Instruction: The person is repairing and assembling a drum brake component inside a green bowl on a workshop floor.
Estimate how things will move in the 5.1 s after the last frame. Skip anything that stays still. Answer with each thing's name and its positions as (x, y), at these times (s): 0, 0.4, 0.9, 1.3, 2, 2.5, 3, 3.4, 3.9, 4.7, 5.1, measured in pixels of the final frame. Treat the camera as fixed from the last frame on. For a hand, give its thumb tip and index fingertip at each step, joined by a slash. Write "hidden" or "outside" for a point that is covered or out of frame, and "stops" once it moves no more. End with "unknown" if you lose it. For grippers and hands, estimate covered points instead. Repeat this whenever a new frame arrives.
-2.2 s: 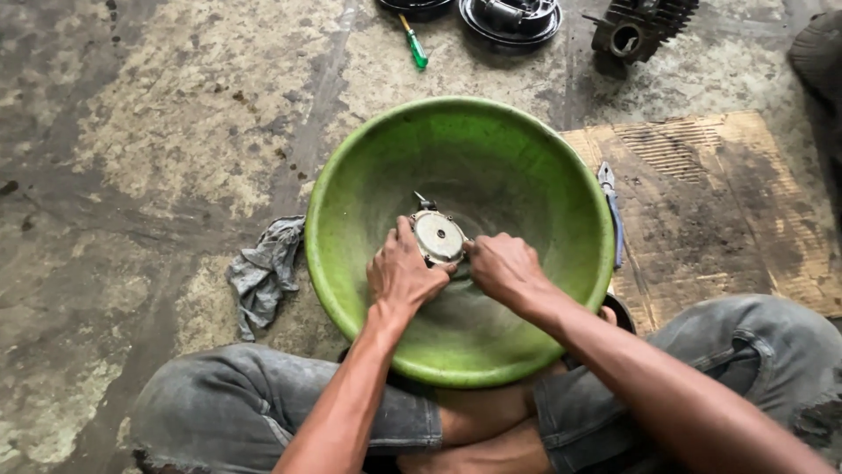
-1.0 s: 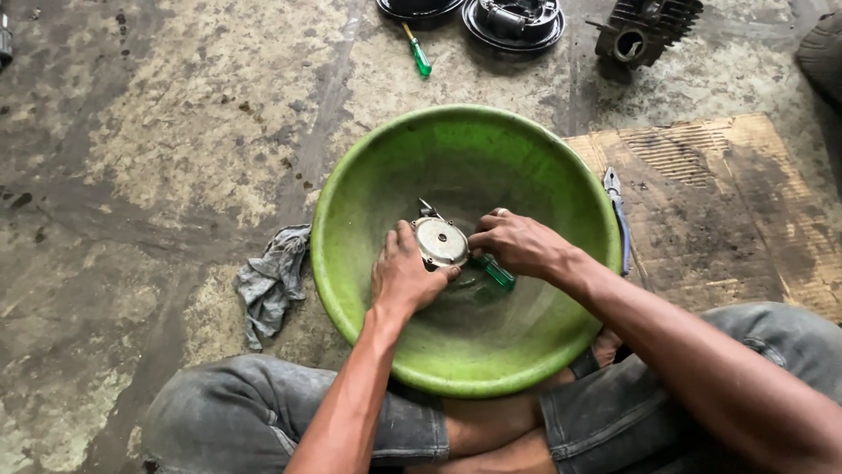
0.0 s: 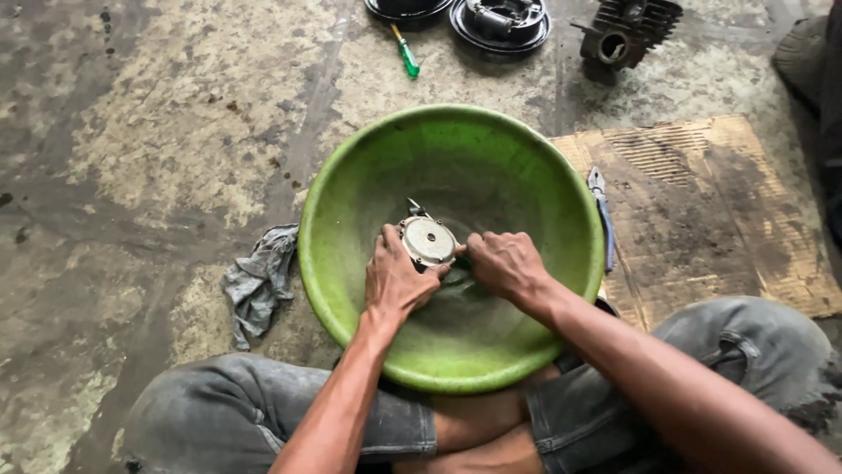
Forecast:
round silver-topped metal part: (429, 240) (427, 241) (425, 242) (421, 243) (276, 188) (37, 191) hidden hidden hidden hidden hidden
left hand: (445, 264)/(397, 231) (444, 266)/(397, 234) (417, 237)/(382, 233) (404, 232)/(398, 241) (226, 171)/(264, 179) (60, 229)/(62, 218) (287, 281)/(279, 256) (284, 255)/(274, 252) (293, 231)/(269, 223) (305, 177)/(295, 172) (320, 163)/(310, 159)
right hand: (469, 249)/(479, 249) (470, 250)/(466, 256) (459, 250)/(470, 254) (494, 229)/(491, 232) (482, 244)/(489, 242) (475, 253)/(481, 251) (473, 260)/(480, 256) (476, 263)/(480, 257) (480, 259)/(481, 255) (503, 136)/(504, 131) (498, 71)/(506, 59)

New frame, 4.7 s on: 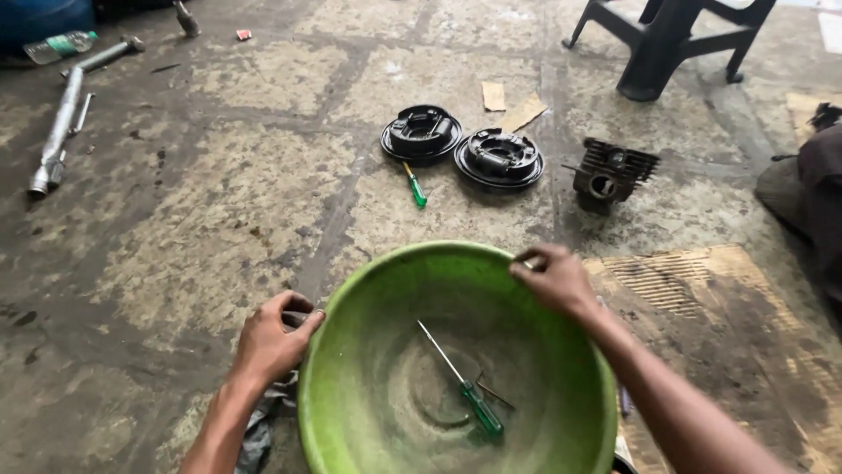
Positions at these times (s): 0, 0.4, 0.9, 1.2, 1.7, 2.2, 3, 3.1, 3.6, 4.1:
black drum brake assembly: (499, 158) (499, 158) (502, 160) (496, 169) (526, 174) (495, 296) (446, 321) (423, 331) (415, 388) (391, 389)
L-shaped hex key: (495, 392) (495, 392) (495, 392) (495, 392) (495, 392) (495, 392) (495, 392) (492, 395) (479, 409) (467, 422)
left hand: (318, 315)/(308, 309) (334, 300)/(325, 294) (324, 313)/(315, 309) (325, 310)/(315, 306) (299, 339)/(289, 333) (296, 345)/(287, 341) (309, 339)/(312, 334) (333, 343)/(343, 343) (377, 376)/(377, 371) (347, 393)/(337, 364)
right hand: (516, 271)/(516, 264) (505, 204)/(511, 194) (505, 179)/(514, 186) (503, 181)/(509, 177) (519, 129)/(545, 133) (483, 249)/(510, 249) (441, 353)/(460, 354) (403, 373)/(427, 380) (458, 364)/(453, 355) (486, 435)/(503, 414)

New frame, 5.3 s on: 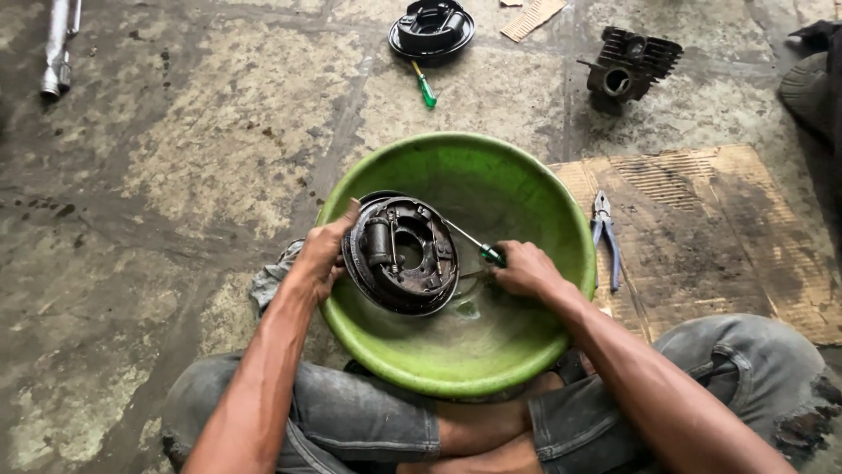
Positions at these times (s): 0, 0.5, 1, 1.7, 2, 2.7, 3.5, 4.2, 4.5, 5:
green-handled screwdriver with steel shaft: (484, 250) (492, 248) (618, 173) (640, 231) (621, 225) stops
black drum brake assembly: (401, 253) (399, 262) (401, 265) (401, 265) (401, 263) (402, 257) (409, 238) (418, 237) stops
blue-handled pliers: (604, 236) (604, 236) (604, 236) (604, 236) (602, 233) (634, 175) (496, 233) (502, 230) (505, 229) (503, 236)
L-shaped hex key: (474, 274) (478, 265) (592, 185) (630, 255) stops
left hand: (351, 207)/(343, 225) (381, 243)/(360, 254) (378, 247)/(364, 237) (388, 256)/(358, 237) (383, 248)/(359, 233) (395, 252)/(354, 205) (406, 243)/(370, 172) (422, 241)/(399, 175) stops
right hand: (496, 268)/(498, 246) (504, 270)/(506, 269) (611, 195)/(617, 196) (655, 243)/(663, 243) (585, 234)/(616, 242) (625, 186)/(616, 189) (526, 264)/(495, 256) (527, 254)/(506, 258) (537, 253)/(513, 256) (523, 254)/(520, 268)

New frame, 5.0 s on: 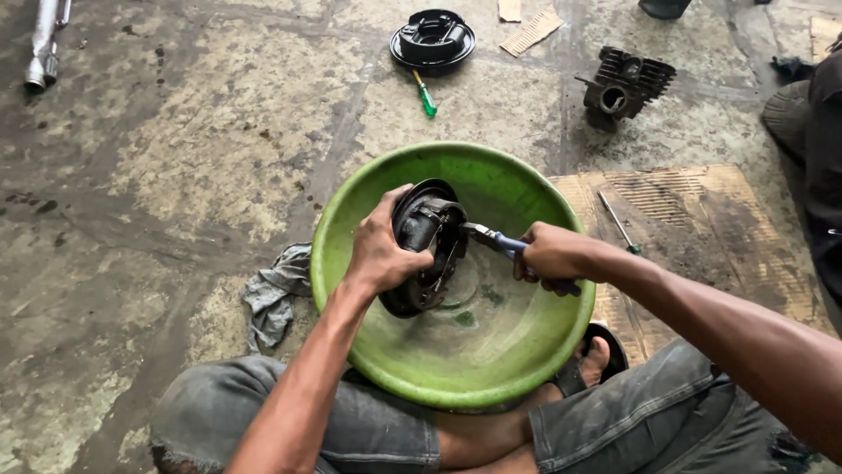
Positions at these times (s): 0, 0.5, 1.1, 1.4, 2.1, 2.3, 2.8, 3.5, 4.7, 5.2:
blue-handled pliers: (509, 246) (508, 247) (533, 236) (519, 252) (477, 302) (475, 301) (475, 305) (479, 316) (482, 281) (485, 296)
left hand: (427, 252)/(409, 186) (426, 252)/(406, 187) (400, 253)/(355, 200) (407, 256)/(365, 196) (414, 258)/(376, 195) (415, 258)/(377, 194) (417, 259)/(381, 192) (419, 259)/(390, 190) (417, 261)/(382, 193) (414, 261)/(379, 194)
right hand: (527, 264)/(524, 279) (538, 272)/(541, 274) (570, 246)/(572, 253) (570, 272)/(537, 274) (521, 310)/(502, 323) (509, 308)/(501, 323) (509, 318)/(500, 340) (505, 331)/(515, 351) (517, 288)/(491, 266) (524, 303)/(521, 291)

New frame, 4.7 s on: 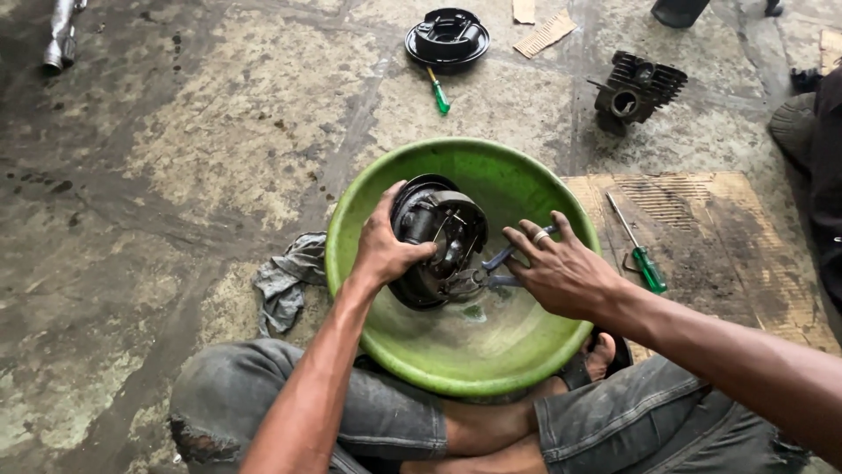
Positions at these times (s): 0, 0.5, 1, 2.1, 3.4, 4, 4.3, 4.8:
blue-handled pliers: (496, 270) (498, 285) (497, 264) (495, 279) (500, 277) (495, 274) (496, 254) (490, 246)
left hand: (435, 247)/(403, 180) (432, 247)/(400, 181) (432, 245)/(397, 182) (429, 245)/(392, 185) (420, 245)/(380, 195) (419, 244)/(378, 195) (423, 244)/(383, 192) (428, 245)/(387, 189)
right hand: (531, 276)/(505, 256) (536, 293)/(533, 281) (525, 268)/(517, 248) (547, 310)/(525, 285) (552, 294)/(502, 265) (530, 287)/(523, 281) (527, 261)/(526, 259) (507, 248)/(533, 250)

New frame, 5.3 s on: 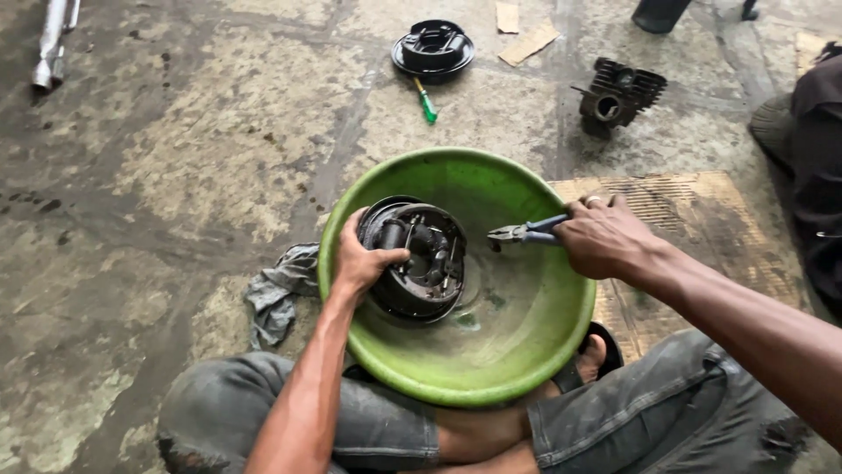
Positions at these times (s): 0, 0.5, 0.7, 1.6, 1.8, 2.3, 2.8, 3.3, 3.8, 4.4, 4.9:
green-handled screwdriver with steel shaft: (631, 252) (631, 252) (631, 252) (631, 252) (631, 252) (631, 252) (631, 252) (631, 252) (632, 251) (632, 250) (532, 225)
black drum brake assembly: (413, 259) (422, 257) (427, 255) (430, 255) (425, 255) (419, 257) stops
blue-handled pliers: (538, 232) (516, 245) (518, 242) (526, 240) (532, 242) (540, 247) (546, 191) (593, 176) (575, 199) (580, 207) (580, 207)
small dark metal clip: (496, 246) (492, 271) stops
left hand: (407, 256)/(365, 209) (418, 257)/(377, 204) (427, 258)/(389, 198) (428, 258)/(387, 199) (424, 256)/(384, 199) (413, 256)/(369, 207) (402, 236)/(370, 209) (392, 243)/(373, 210) (390, 248)/(379, 210) (388, 258)/(370, 211) (387, 249)/(362, 210)
right hand: (583, 245)/(575, 249) (562, 267)/(526, 262) (557, 260)/(527, 259) (564, 256)/(540, 260) (582, 264)/(549, 267) (568, 272)/(545, 267) (567, 235)/(548, 227) (599, 211)/(592, 198) (576, 228)/(585, 213) (632, 263)/(640, 268) (521, 232)/(516, 228)

